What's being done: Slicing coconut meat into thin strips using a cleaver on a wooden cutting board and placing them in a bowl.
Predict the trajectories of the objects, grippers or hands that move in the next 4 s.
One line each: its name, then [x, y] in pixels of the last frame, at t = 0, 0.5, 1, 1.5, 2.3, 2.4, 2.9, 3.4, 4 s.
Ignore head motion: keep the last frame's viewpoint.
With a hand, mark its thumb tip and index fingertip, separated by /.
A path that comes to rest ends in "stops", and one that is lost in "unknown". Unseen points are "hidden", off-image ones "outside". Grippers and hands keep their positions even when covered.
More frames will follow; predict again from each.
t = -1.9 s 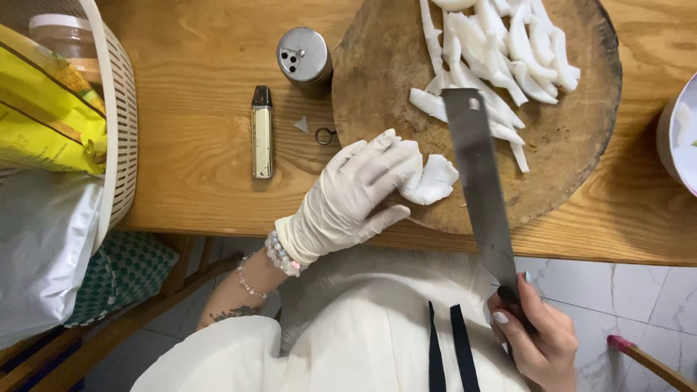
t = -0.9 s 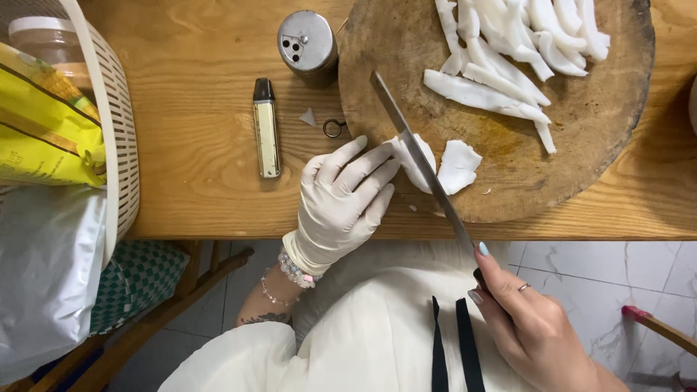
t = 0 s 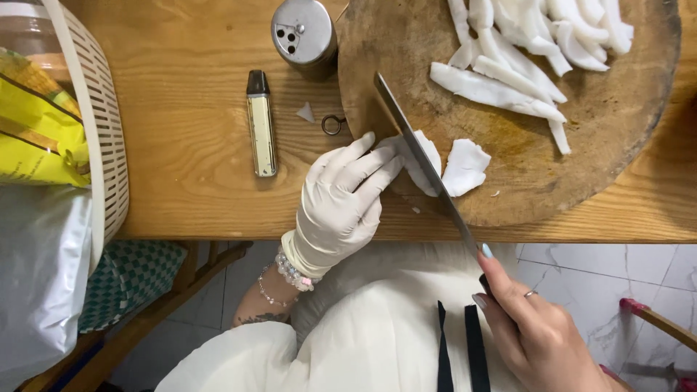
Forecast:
steel cleaver with dark red handle: [441, 194] [444, 147] [613, 151] [509, 208] [490, 231] [487, 232] [581, 223] [574, 224] [534, 252]
curved chunk of coconut meat: [416, 160] [409, 158] [404, 141] [398, 135] [388, 124] [389, 125] [384, 123] stops
flat chunk of coconut meat: [465, 167] [465, 167] [465, 167] [472, 178] [465, 196] [463, 196] [515, 202] [501, 139] [483, 145]
left hand: [372, 187]/[398, 160] [367, 179]/[405, 154] [399, 171]/[419, 141] [438, 189]/[442, 161] [424, 159]/[423, 172] [424, 157]/[425, 170] [527, 193]/[484, 182] [484, 166]/[498, 140] [463, 172]/[447, 181]
right hand: [486, 308]/[489, 260] [481, 235]/[480, 170] [596, 288]/[662, 228] [550, 327]/[559, 268] [532, 337]/[531, 275] [531, 336]/[530, 275] [596, 349]/[626, 297] [595, 350]/[623, 290] [590, 350]/[588, 311]

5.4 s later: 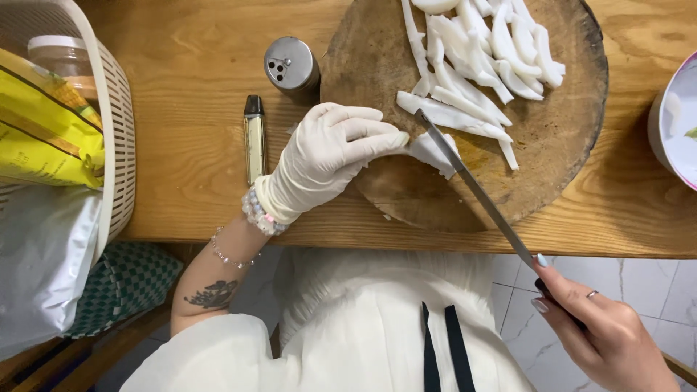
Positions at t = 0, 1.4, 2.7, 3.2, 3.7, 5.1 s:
steel cleaver with dark red handle: [495, 216] [518, 230] outside outside outside hidden
large bunch of coconut strips: [485, 65] [485, 65] [485, 65] [485, 65] [485, 65] [514, 59]
flat chunk of coconut meat: [435, 151] [435, 151] [458, 184] [461, 166] hidden hidden
left hand: [368, 139]/[399, 135] [369, 159]/[374, 141] [461, 183]/[478, 166] [464, 150]/[461, 156] [488, 93]/[493, 66] [504, 85]/outside
right hand: [549, 313]/[544, 267] [574, 321]/[566, 271] [670, 303]/outside outside outside unknown

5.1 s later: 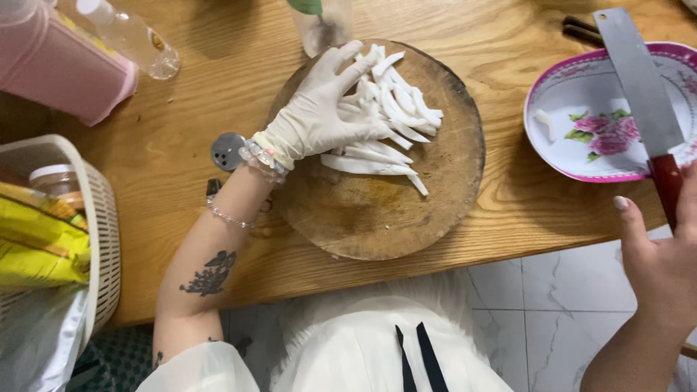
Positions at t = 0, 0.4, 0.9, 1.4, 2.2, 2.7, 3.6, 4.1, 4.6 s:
steel cleaver with dark red handle: hidden [659, 105] outside outside outside outside [680, 251] outside outside
pink-rimmed floral oval bowl: [619, 112] [619, 112] [601, 122] [550, 107] [540, 117] stops
large bunch of coconut strips: [387, 118] [394, 116] [397, 112] [397, 112] [397, 112] [397, 112] [394, 118] [396, 104] [594, 96]
left hand: [382, 137]/[376, 59] [413, 128]/[410, 68] [565, 170]/[567, 146] [500, 98]/[530, 65] [514, 169]/[500, 170] [477, 117]/[484, 71] [380, 155]/[413, 105] [419, 122]/[401, 66] [562, 112]/[580, 107]

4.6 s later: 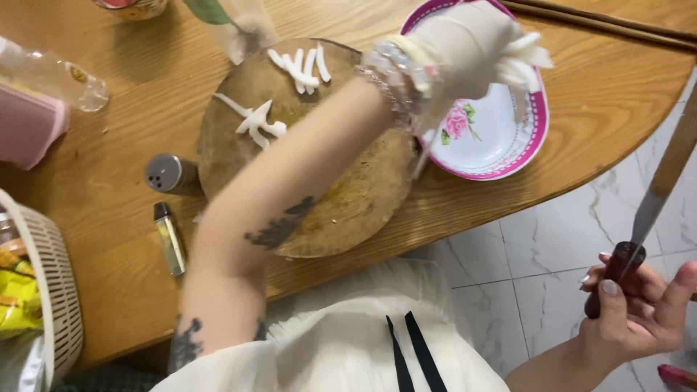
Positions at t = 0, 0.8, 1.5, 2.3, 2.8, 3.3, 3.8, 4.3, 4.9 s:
steel cleaver with dark red handle: [657, 194] [657, 193] [649, 202] [635, 223] [634, 232] [650, 243] [668, 234] [613, 223] [621, 223]
large bunch of coconut strips: [506, 60] [478, 132] stops
small bunch of short coconut strips: [302, 68] [302, 68] [302, 68] hidden hidden [342, 91] hidden hidden hidden
small bunch of thin coconut strips: [255, 120] [255, 120] [255, 120] [255, 120] [255, 120] [255, 120] [255, 120] [269, 129] [286, 133]
left hand: [480, 80]/[495, 73] [469, 97]/[457, 78] [470, 81]/[478, 65] [367, 61]/[331, 54] [376, 67]/[334, 46] [382, 109]/[357, 87] [504, 116]/[502, 102] [275, 141]/[278, 118] [281, 141]/[284, 142]
right hand: [612, 279]/[696, 268] [611, 279]/[693, 268] [606, 278]/[680, 261] [604, 277]/[660, 253] [603, 280]/[661, 254] [615, 291]/[673, 270] [617, 296]/[675, 277] [586, 273]/[630, 250] [595, 277]/[640, 251]

